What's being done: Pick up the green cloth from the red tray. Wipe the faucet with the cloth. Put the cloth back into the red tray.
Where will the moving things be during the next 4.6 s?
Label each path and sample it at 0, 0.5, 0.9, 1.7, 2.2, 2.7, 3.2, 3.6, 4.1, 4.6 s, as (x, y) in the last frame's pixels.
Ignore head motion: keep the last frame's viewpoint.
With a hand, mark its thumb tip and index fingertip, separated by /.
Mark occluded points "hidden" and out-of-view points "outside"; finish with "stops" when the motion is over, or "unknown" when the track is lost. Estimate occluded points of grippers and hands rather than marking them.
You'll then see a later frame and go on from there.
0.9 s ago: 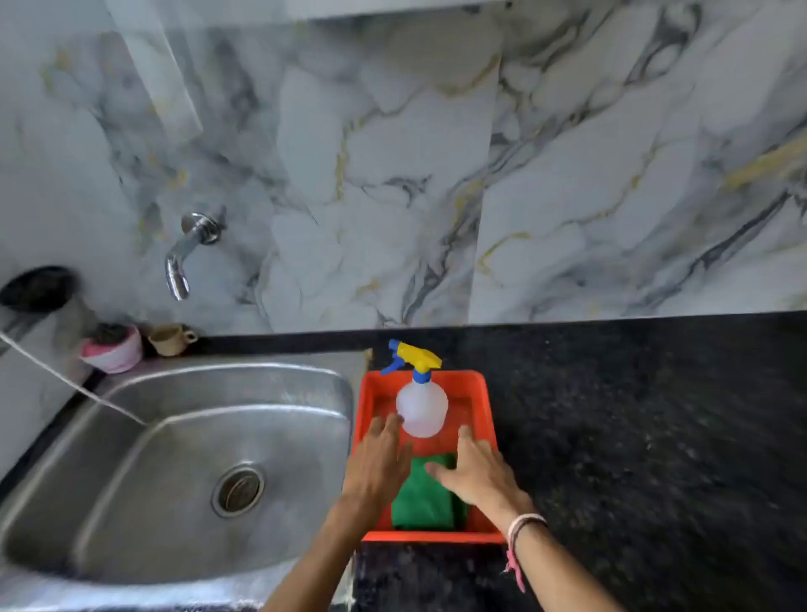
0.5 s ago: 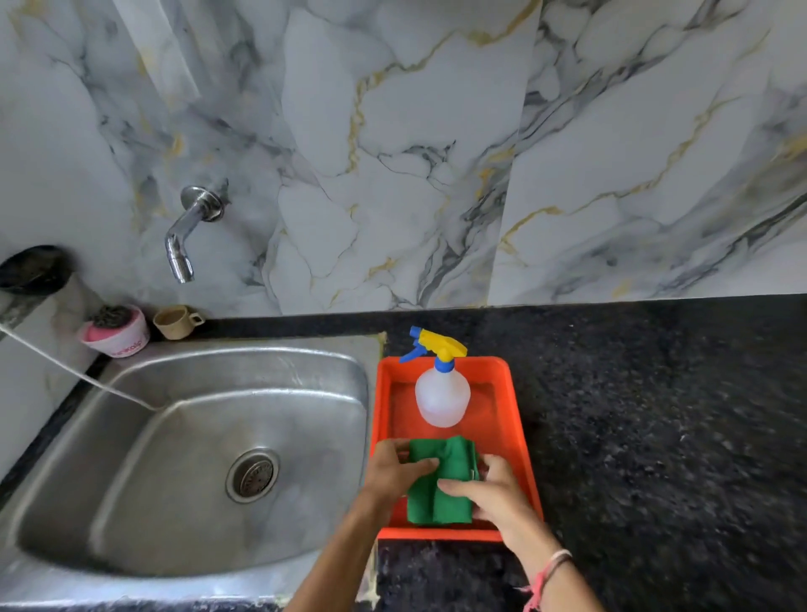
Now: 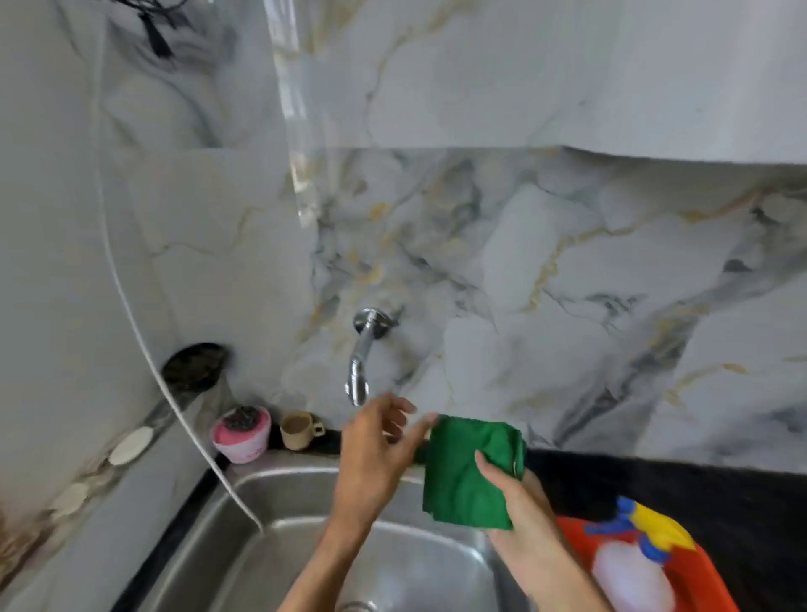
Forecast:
green cloth: (470, 471) (349, 334) (386, 382) (341, 334) (345, 376) (363, 374) (356, 390) (351, 306) (349, 400) outside
left hand: (434, 414)/(415, 414) (341, 265)/(326, 229) (337, 265)/(325, 230) (336, 267)/(325, 231) (336, 267)/(326, 231) (337, 267)/(326, 231) (337, 269)/(326, 232) (337, 269)/(327, 232) (339, 269)/(326, 232) (545, 611)/(533, 599)
right hand: (467, 462)/(464, 446) (374, 324)/(345, 321) (372, 387)/(374, 376) (320, 320)/(344, 332) (331, 383)/(357, 338) (380, 332)/(333, 350) (343, 359)/(322, 381) (321, 307)/(357, 303) (346, 423)/(334, 377) (573, 574)/(552, 583)

